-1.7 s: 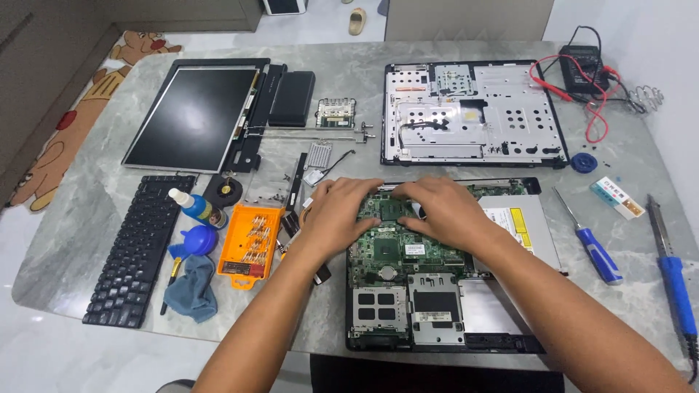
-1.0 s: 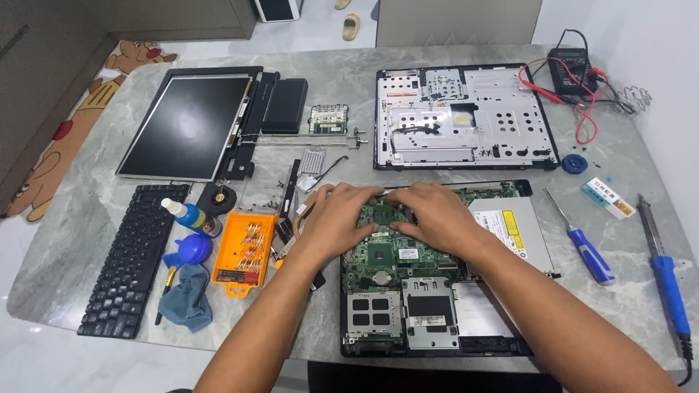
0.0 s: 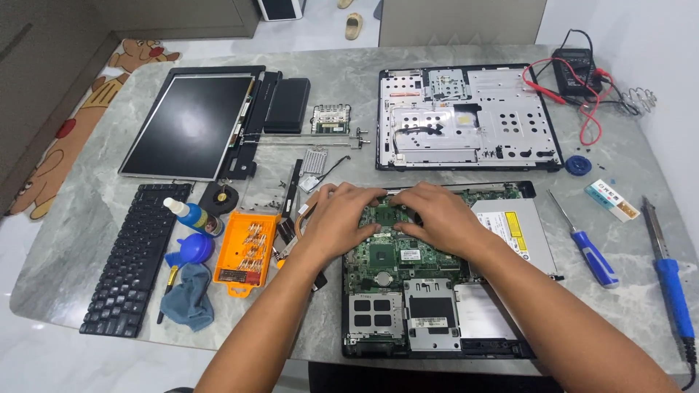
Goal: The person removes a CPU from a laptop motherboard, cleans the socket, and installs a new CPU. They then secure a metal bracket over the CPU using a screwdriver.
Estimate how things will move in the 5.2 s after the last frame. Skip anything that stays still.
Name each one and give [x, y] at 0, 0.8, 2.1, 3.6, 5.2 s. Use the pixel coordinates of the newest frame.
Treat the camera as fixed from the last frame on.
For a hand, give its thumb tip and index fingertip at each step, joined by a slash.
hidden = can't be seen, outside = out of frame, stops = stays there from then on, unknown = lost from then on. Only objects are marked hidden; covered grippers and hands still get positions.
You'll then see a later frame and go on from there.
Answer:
blue-handled screwdriver: [582, 242] [582, 242] [426, 183] [493, 168] [580, 248]
orange and black screwdriver: [281, 263] [281, 263] [281, 263] [281, 263] [309, 276]
left hand: [376, 228]/[383, 193] [373, 241]/[381, 224] [384, 227]/[396, 212] [371, 212]/[380, 188] [322, 295]/[302, 273]
right hand: [401, 227]/[396, 206] [562, 176]/[568, 165] [430, 182]/[440, 151] [500, 177]/[520, 164] [580, 269]/[593, 256]

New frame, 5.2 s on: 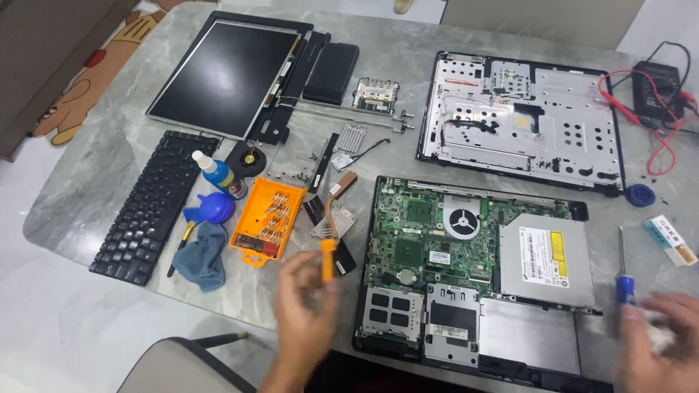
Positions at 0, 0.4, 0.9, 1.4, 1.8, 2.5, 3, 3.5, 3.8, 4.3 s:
orange and black screwdriver: [328, 260] [480, 232] [451, 188] [456, 186] [452, 188] [445, 195] [440, 190] [440, 197] [478, 187] [420, 186]
left hand: [339, 282]/[321, 255] [465, 220]/[466, 198] [416, 218]/[424, 203] [418, 217]/[433, 191] [416, 218]/[437, 173] [415, 221]/[436, 181] [417, 220]/[434, 183] [417, 221]/[434, 186] [413, 221]/[432, 181] [424, 183]/[430, 177]
right hand: [619, 307]/[638, 297] [479, 237]/[477, 213] [453, 194]/[460, 161] [458, 192]/[462, 162] [456, 194]/[455, 162] [447, 188]/[447, 178] [444, 187]/[445, 171] [435, 192]/[450, 180] [480, 188]/[497, 183] [432, 214]/[439, 209]

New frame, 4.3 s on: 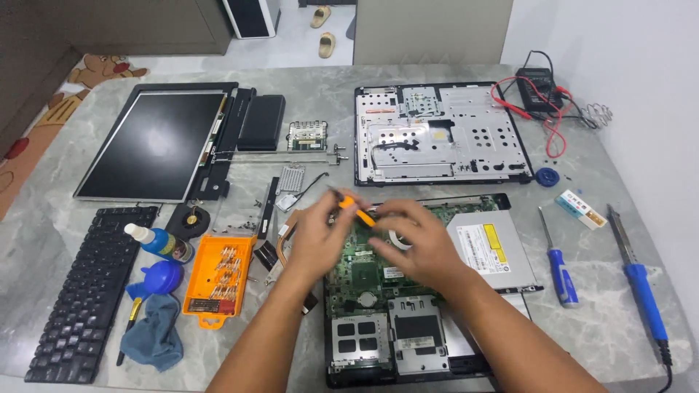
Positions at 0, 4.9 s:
orange and black screwdriver: [356, 211] [258, 335]
small silver heatsink bracket: [291, 179] [356, 286]
left hand: [357, 208]/[363, 201] [375, 305]/[358, 263]
right hand: [373, 235]/[377, 228] outside/[484, 388]

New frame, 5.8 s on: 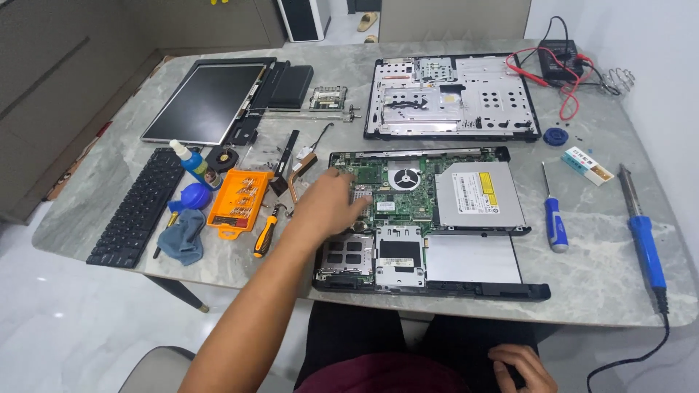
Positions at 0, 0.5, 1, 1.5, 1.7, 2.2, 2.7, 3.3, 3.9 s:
blue-handled screwdriver: [552, 207] [552, 207] [552, 207] [552, 207] [552, 207] [552, 207] [552, 207] [219, 120] [200, 133]
left hand: [375, 200]/[355, 187] [352, 218]/[357, 195] [348, 211]/[355, 194] [351, 211]/[357, 196] [356, 216]/[362, 201] [328, 250]/[335, 232] [255, 243]/[254, 228] [247, 220]/[233, 199] [245, 222]/[232, 200]
right hand: [498, 357]/[487, 359] [496, 359]/[486, 359] [497, 359]/[490, 359] [495, 358]/[488, 355] [484, 367]/[479, 363] [562, 212]/[582, 188] [570, 168]/[572, 179] [288, 120]/[281, 104] [264, 138]/[253, 127]

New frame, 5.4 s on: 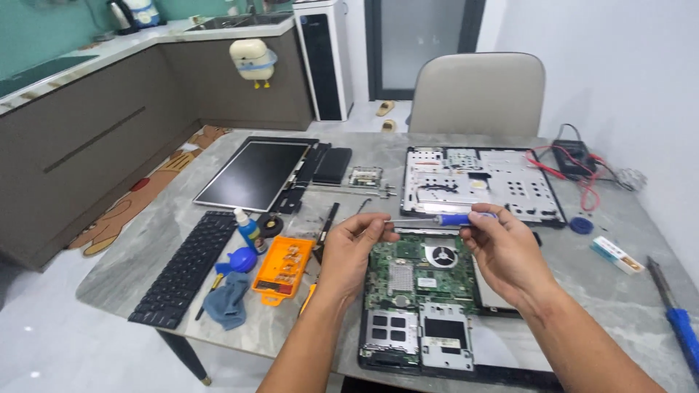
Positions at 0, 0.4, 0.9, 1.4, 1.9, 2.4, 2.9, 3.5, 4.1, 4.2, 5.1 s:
blue-handled screwdriver: [450, 219] [504, 251] [515, 265] [508, 273] [512, 273] [510, 273] [436, 261] [374, 260] [355, 263] [364, 264] [358, 268]
left hand: [382, 218]/[387, 214] [412, 238]/[416, 240] [420, 245]/[411, 231] [424, 262]/[417, 242] [424, 265]/[414, 239] [426, 272]/[412, 230] [375, 293]/[383, 289] [365, 298]/[381, 290] [366, 302]/[382, 293] stops
right hand: [472, 214]/[473, 207] [515, 250]/[518, 241] [523, 269]/[533, 256] [529, 279]/[544, 267] [544, 280]/[563, 269] [542, 276]/[559, 268] [451, 250]/[477, 222] [398, 251]/[406, 228] [388, 240]/[375, 220] [389, 239]/[390, 219] [389, 238]/[384, 230]

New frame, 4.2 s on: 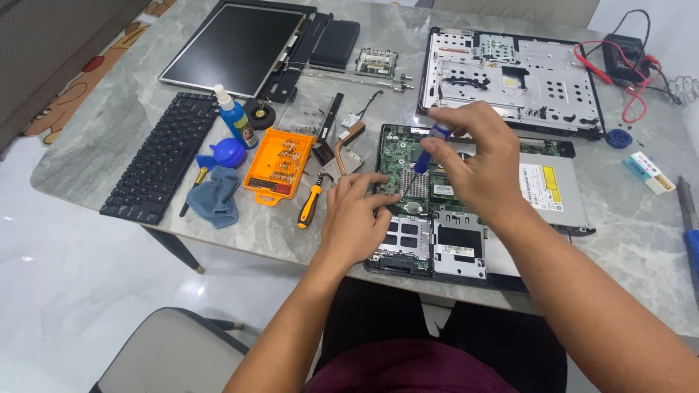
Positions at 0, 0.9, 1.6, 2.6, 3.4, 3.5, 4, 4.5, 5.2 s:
blue-handled screwdriver: [423, 162] [419, 160] [424, 165] [422, 161] [418, 165] [422, 165] [490, 103] [394, 50] [319, 59]
left hand: [380, 210]/[397, 202] [382, 211]/[399, 203] [382, 211]/[399, 203] [382, 212]/[400, 204] [384, 211]/[401, 203] [383, 211]/[400, 203] [390, 205]/[400, 188] [423, 203]/[433, 175] [421, 202]/[429, 181]
right hand: [423, 137]/[429, 110] [430, 134]/[423, 123] [432, 140]/[441, 131] [434, 137]/[431, 127] [426, 143]/[429, 145] [428, 143]/[439, 139] [509, 96]/[556, 49] [409, 45]/[431, 12] [325, 54]/[324, 27]

